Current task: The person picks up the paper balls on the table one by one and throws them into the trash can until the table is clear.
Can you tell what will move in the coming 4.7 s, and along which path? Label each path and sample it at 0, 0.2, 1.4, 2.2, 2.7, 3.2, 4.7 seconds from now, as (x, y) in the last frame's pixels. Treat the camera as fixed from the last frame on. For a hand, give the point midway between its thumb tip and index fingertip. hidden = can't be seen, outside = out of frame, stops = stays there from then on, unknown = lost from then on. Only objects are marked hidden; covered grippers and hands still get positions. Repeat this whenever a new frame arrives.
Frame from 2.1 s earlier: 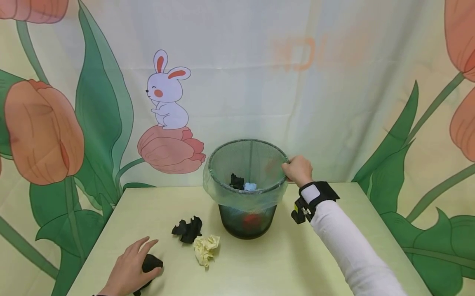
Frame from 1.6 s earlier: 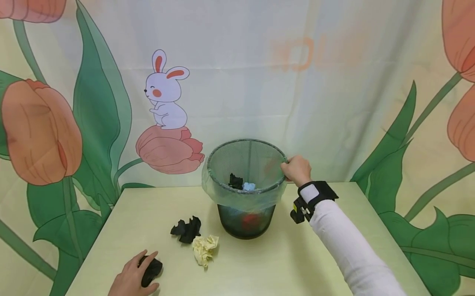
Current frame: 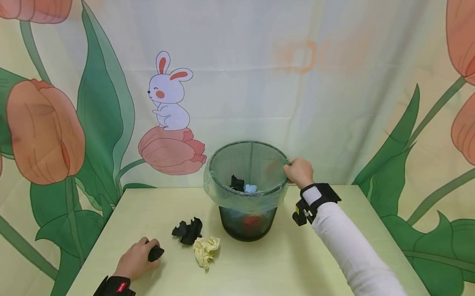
black crumpled paper ball: (154, 253) (159, 246) (172, 200) (185, 170) (194, 157) (217, 156) (250, 168)
left hand: (163, 242) (167, 236) (177, 195) (189, 169) (198, 158) (217, 156) (249, 167)

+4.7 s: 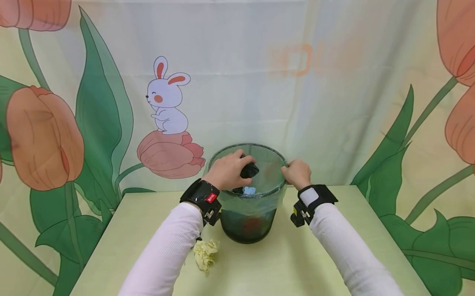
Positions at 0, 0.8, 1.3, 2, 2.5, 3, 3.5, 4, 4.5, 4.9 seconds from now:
yellow crumpled paper ball: (206, 253) (206, 253) (206, 253) (206, 253) (206, 253) (206, 253) (206, 253) (206, 253) (211, 259) (211, 261)
left hand: (247, 169) (246, 167) (231, 167) (208, 175) (205, 194) (210, 217) (214, 232) (216, 244) (212, 248) (210, 252)

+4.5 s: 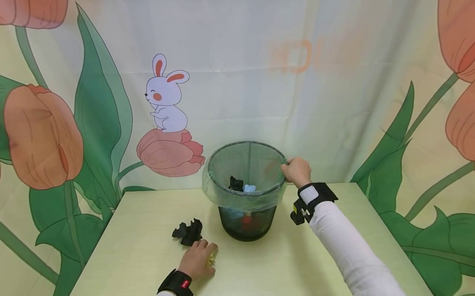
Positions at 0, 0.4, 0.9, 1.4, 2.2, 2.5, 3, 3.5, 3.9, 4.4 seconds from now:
yellow crumpled paper ball: (212, 257) (211, 259) (210, 257) (204, 244) (191, 214) (189, 203) (187, 186) (191, 168) (200, 160) (217, 155)
left hand: (213, 246) (210, 250) (209, 247) (204, 235) (194, 208) (192, 199) (190, 185) (193, 170) (201, 163) (216, 158)

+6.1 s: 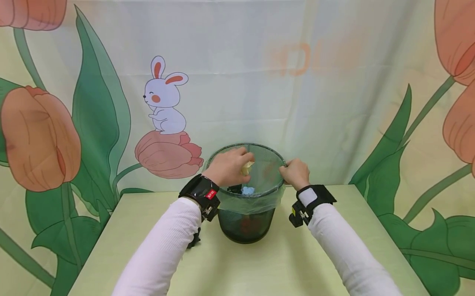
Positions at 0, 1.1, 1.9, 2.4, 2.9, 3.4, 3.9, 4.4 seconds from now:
yellow crumpled paper ball: (246, 169) (242, 193) stops
left hand: (245, 167) (224, 160) (200, 172) (197, 195) (198, 211) (198, 225) (198, 232) (196, 234)

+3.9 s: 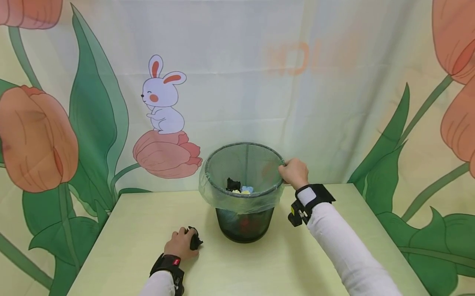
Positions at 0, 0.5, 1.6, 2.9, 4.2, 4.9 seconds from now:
black crumpled paper ball: (194, 238) (192, 242) (183, 213) (180, 174) (213, 157) (232, 158)
left hand: (197, 232) (195, 234) (187, 209) (185, 174) (214, 159) (231, 160)

